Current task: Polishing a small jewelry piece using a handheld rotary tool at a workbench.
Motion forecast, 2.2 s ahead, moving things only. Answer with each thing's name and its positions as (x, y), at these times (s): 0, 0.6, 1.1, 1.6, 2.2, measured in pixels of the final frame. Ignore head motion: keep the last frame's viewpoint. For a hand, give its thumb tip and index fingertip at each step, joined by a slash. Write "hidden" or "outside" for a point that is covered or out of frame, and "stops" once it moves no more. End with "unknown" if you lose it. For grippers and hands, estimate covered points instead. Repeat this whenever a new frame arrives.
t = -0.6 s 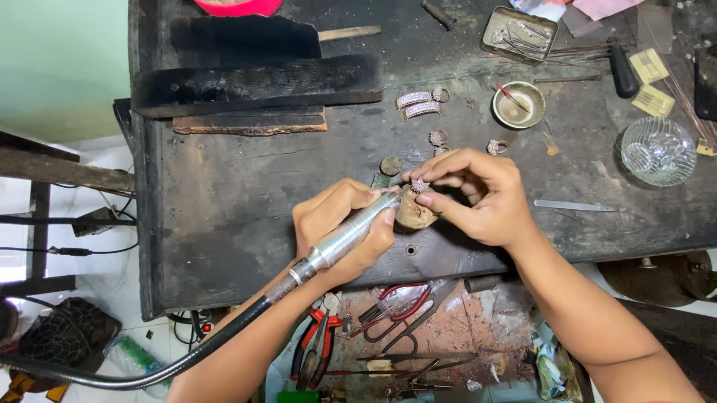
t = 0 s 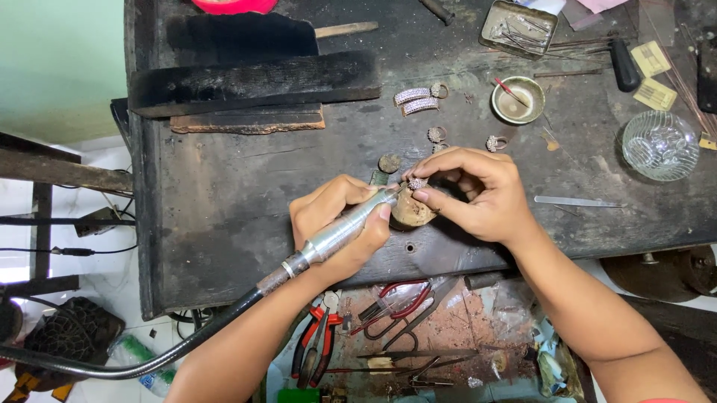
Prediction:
silver rotary tool handpiece: (344, 229) (369, 240) (349, 215) (356, 235) (342, 228)
left hand: (385, 198)/(370, 205) (402, 207)/(388, 210) (399, 192)/(373, 192) (389, 208)/(375, 212) (383, 199)/(369, 206)
right hand: (411, 191)/(419, 180) (414, 190)/(429, 192) stops

